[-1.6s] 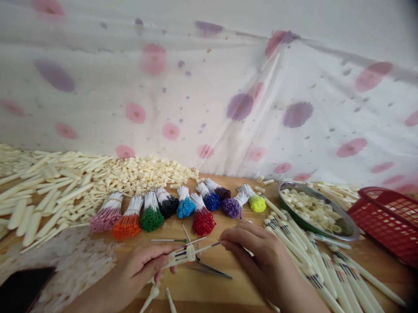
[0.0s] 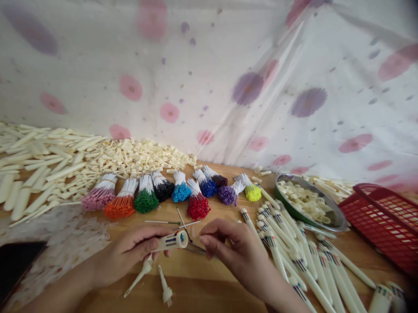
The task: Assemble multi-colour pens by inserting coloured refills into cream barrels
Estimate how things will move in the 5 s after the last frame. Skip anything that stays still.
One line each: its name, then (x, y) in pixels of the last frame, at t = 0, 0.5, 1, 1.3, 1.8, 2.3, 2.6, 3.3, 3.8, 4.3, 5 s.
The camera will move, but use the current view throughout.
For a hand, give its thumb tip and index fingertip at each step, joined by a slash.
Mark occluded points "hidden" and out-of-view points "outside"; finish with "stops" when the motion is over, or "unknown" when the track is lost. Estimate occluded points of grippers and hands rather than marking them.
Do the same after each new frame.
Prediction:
cream pen barrel with coloured sliders: (167, 243) (154, 245) (156, 255) (157, 256) (159, 249) (159, 247) (159, 245) (160, 244) (155, 224) (154, 218) (154, 216)
teal metal tweezers: (197, 250) (200, 225) (189, 248) (188, 250) (188, 250) (190, 247) (192, 250) (193, 250) (211, 235) stops
left hand: (162, 240)/(176, 231) (150, 246)/(165, 253) (154, 251)/(167, 265) (155, 251)/(166, 269) (158, 251)/(170, 256) (163, 250)/(174, 239) (161, 251)/(171, 236) (163, 253)/(174, 235) (159, 230)/(164, 218) (154, 223)/(159, 213) (153, 219)/(162, 218)
right hand: (195, 242)/(196, 247) (203, 230)/(199, 229) (193, 253)/(188, 247) (193, 255)/(184, 251) (193, 251)/(189, 254) (200, 254)/(189, 252) (202, 247)/(193, 255) (201, 255)/(192, 249) (212, 236)/(211, 239) (253, 189)/(253, 195) (254, 198)/(253, 205)

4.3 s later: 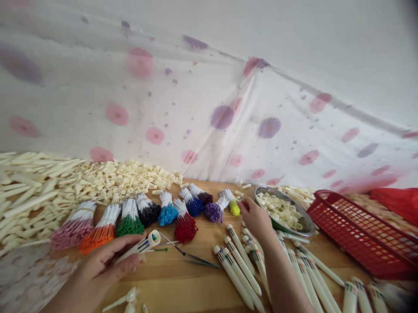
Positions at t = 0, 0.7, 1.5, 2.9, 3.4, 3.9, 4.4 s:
cream pen barrel with coloured sliders: (140, 248) (140, 245) (142, 265) (146, 269) (150, 274) (140, 262) (140, 253)
teal metal tweezers: (200, 260) (200, 260) (200, 260) hidden hidden (191, 260) (196, 240)
yellow-tipped refill: hidden (240, 219) (193, 267) (175, 271) (171, 276) (158, 264) (159, 250)
left hand: (140, 254)/(145, 241) (139, 249)/(148, 246) (141, 264)/(149, 257) (145, 270)/(157, 259) (151, 271)/(164, 260) (139, 263)/(148, 254) (139, 255)/(147, 246)
right hand: (236, 204)/(237, 210) (238, 214)/(237, 221) (215, 264)/(231, 282) (191, 253)/(193, 282) (183, 257)/(190, 280) (191, 261)/(190, 252) (199, 241)/(197, 246)

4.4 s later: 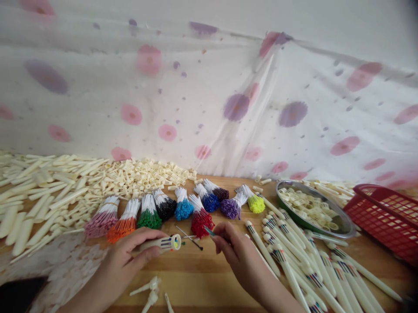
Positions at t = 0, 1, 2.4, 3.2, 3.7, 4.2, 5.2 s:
cream pen barrel with coloured sliders: (159, 244) (162, 250) (165, 269) (169, 278) (167, 269) (116, 249) (20, 210)
teal metal tweezers: (213, 235) (200, 262) (202, 274) (199, 286) (200, 286) (203, 261) hidden
left hand: (158, 246)/(165, 239) (162, 250)/(170, 242) (166, 275)/(172, 263) (172, 278)/(179, 273) (168, 273)/(172, 265) unknown
right hand: (216, 236)/(214, 241) (196, 264)/(194, 266) (221, 285)/(203, 270) (214, 297)/(202, 286) (217, 293)/(204, 281) (208, 262)/(207, 260) (123, 192)/(129, 186)

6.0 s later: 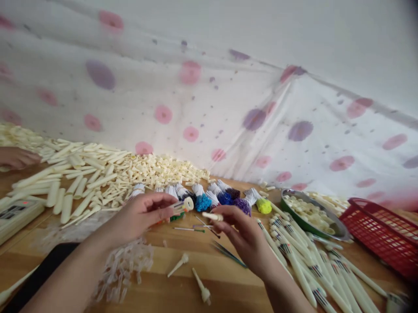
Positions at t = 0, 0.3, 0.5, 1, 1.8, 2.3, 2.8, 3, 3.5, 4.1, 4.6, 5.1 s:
cream pen barrel with coloured sliders: (175, 208) (186, 230) (190, 231) (193, 235) (203, 235) (199, 232) (200, 234) (205, 229) (214, 235) (219, 234) stops
cream pen top with stem: (213, 217) (234, 229) (233, 244) (219, 246) (218, 224) (213, 223) (212, 223) (213, 214) (221, 205) (227, 206) (226, 203) (229, 205)
left hand: (176, 209)/(178, 206) (189, 236)/(190, 225) (192, 240)/(193, 229) (195, 244)/(198, 235) (206, 232)/(203, 249) (205, 232)/(203, 237) (209, 236)/(200, 241) (212, 226)/(207, 237) (216, 231)/(216, 246) (218, 234)/(217, 252) (216, 231)/(222, 255) (217, 233)/(221, 258)
right hand: (215, 228)/(210, 221) (239, 237)/(240, 228) (241, 253)/(243, 250) (224, 250)/(227, 260) (220, 214)/(226, 230) (212, 209)/(220, 227) (211, 209)/(218, 227) (231, 203)/(225, 220) (223, 207)/(207, 215) (240, 196)/(218, 200) (228, 203)/(216, 198) (237, 198)/(218, 193)

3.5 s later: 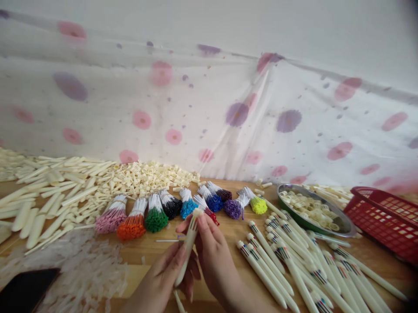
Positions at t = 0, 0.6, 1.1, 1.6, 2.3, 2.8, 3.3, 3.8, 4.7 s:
cream pen barrel with coloured sliders: (186, 250) (190, 249) (189, 250) (192, 251) (192, 257) (195, 255) (189, 246) (189, 243) (194, 242)
cream pen top with stem: (197, 213) (202, 214) (200, 211) (203, 213) (203, 214) (206, 218) (197, 210) (197, 209) (202, 212)
left hand: (187, 245)/(192, 262) (189, 249)/(193, 269) (182, 248)/(196, 273) (185, 249)/(195, 277) (186, 254)/(196, 283) (190, 252)/(196, 281) (190, 254)/(194, 270) (189, 254)/(193, 274) (193, 254)/(197, 274)
right hand: (195, 216)/(181, 227) (214, 202)/(191, 208) (199, 211)/(192, 205) (209, 204)/(193, 199) (200, 231)/(190, 201) (211, 202)/(195, 208) (198, 212)/(191, 210) (193, 222)/(188, 205) (212, 201)/(191, 205)

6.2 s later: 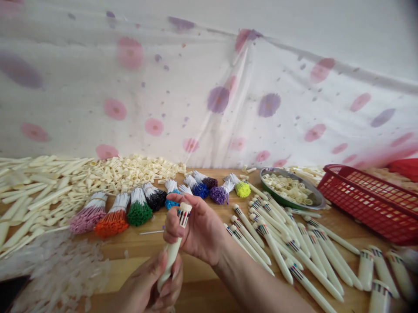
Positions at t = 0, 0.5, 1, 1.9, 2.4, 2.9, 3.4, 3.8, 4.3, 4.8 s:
cream pen barrel with coloured sliders: (174, 248) (170, 239) (167, 226) hidden hidden hidden hidden hidden hidden hidden
cream pen top with stem: (185, 208) (182, 203) (179, 201) hidden hidden hidden hidden hidden hidden hidden
empty cream pen barrel: hidden hidden hidden hidden hidden outside (44, 201) (74, 201) (129, 224) (137, 223)
small cream pen insert: hidden hidden hidden hidden hidden hidden hidden (132, 167) (164, 220) (164, 220)
left hand: (169, 249)/(173, 279) (168, 242)/(173, 266) unknown
right hand: (184, 192)/(173, 199) (185, 189)/(170, 200) (182, 188)/(168, 203) (255, 209)/(255, 205) (210, 214)/(210, 215) (152, 232)/(152, 237) (126, 174)/(129, 169) (127, 168)/(128, 166) (161, 226)/(165, 220) (163, 227)/(157, 218)

